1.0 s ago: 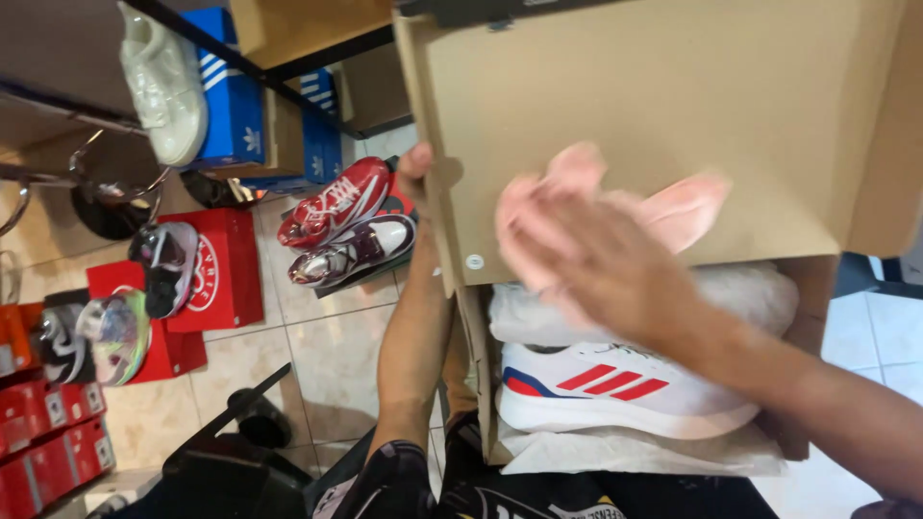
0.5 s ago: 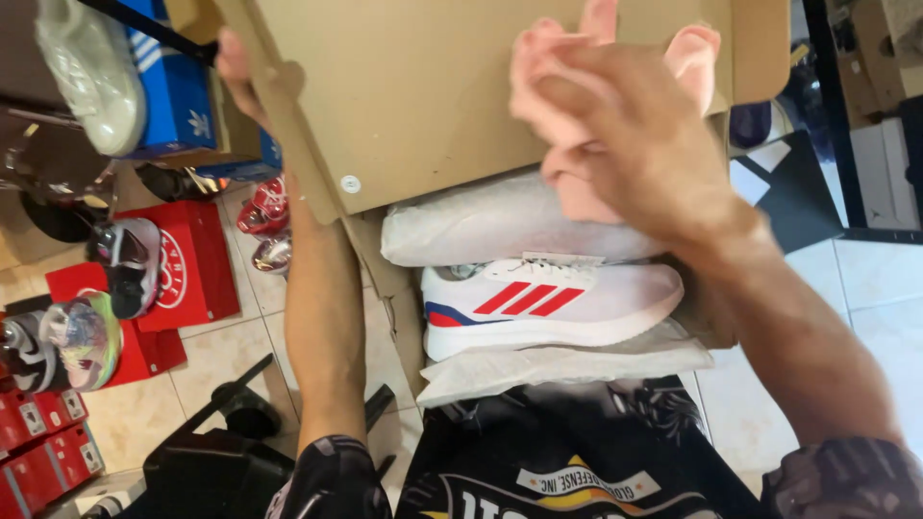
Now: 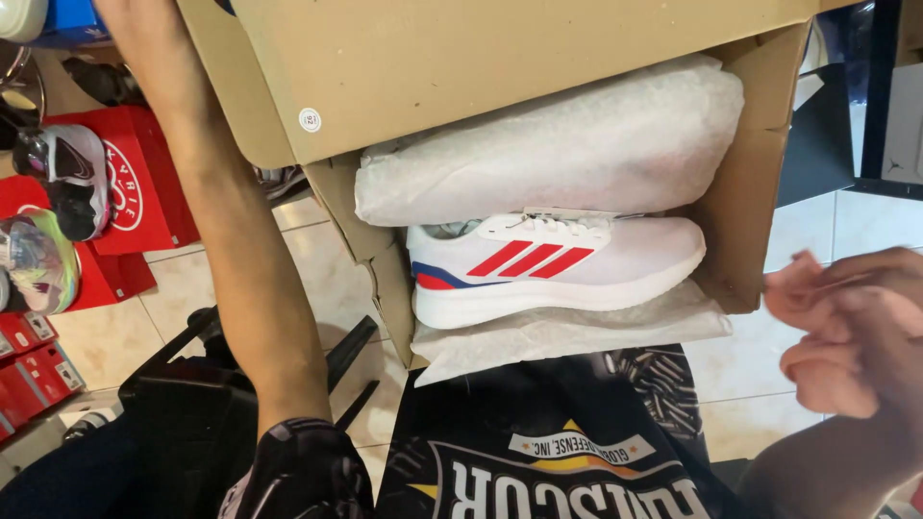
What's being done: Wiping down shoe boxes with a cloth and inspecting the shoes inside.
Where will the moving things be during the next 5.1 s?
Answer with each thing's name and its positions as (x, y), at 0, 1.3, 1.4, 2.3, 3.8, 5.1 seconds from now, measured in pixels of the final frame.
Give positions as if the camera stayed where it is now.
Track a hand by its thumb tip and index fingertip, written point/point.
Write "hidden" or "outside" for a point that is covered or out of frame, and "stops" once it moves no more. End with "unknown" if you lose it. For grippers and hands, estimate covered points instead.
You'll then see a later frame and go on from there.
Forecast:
dark gray Adidas shoe box: (541, 144) (538, 126) stops
pink cloth: (822, 332) (789, 342) (792, 297) (810, 280) (595, 305) (595, 305)
white tissue paper sheet: (570, 334) (570, 334) (573, 282) (544, 243) (556, 212) (554, 220)
left hand: (187, 38)/outside (493, 327)/(474, 244) (466, 311)/(473, 253) (427, 209)/(419, 197) (454, 166)/(444, 143) (528, 233)/(519, 193)
right hand: (825, 359)/(813, 329) (705, 337)/(723, 256) (722, 314)/(691, 272) (694, 272)/(716, 190) (630, 275)/(610, 245) (607, 226)/(600, 189)

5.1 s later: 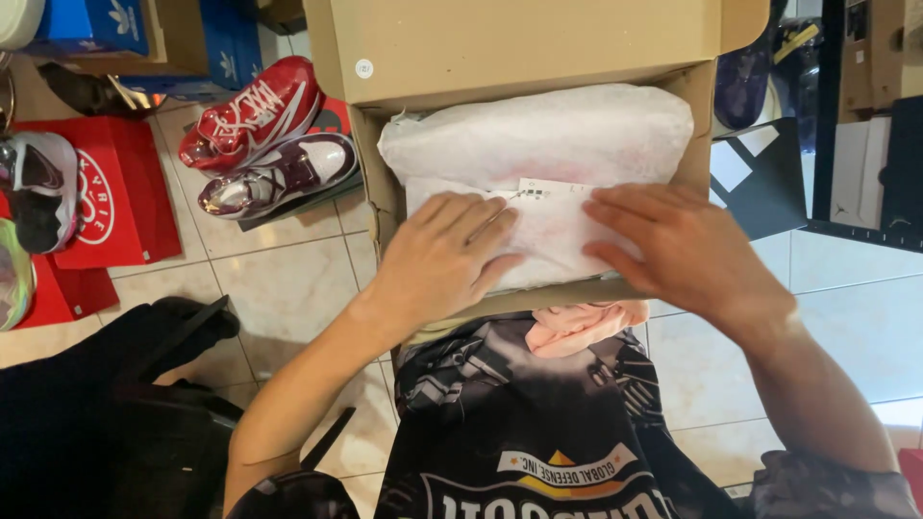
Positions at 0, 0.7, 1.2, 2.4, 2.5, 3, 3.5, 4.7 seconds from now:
dark gray Adidas shoe box: (531, 144) (531, 144) (531, 144) (537, 182) (536, 180) (534, 180) (586, 169) (593, 158)
pink cloth: (583, 326) (583, 326) (583, 326) (583, 326) (583, 326) (696, 310) (701, 97) (554, 123)
left hand: (518, 250)/(511, 209) (526, 259)/(500, 196) (349, 58)/outside (384, 251)/(352, 174) (359, 240)/(352, 167) (387, 212)/(337, 125) (450, 203)/(435, 126) (451, 199)/(432, 114)
right hand: (596, 246)/(590, 208) (572, 272)/(568, 197) (755, 1)/outside (696, 300)/(707, 262) (632, 335)/(658, 273) (719, 312)/(711, 286) (687, 199)/(694, 155) (517, 251)/(527, 183)

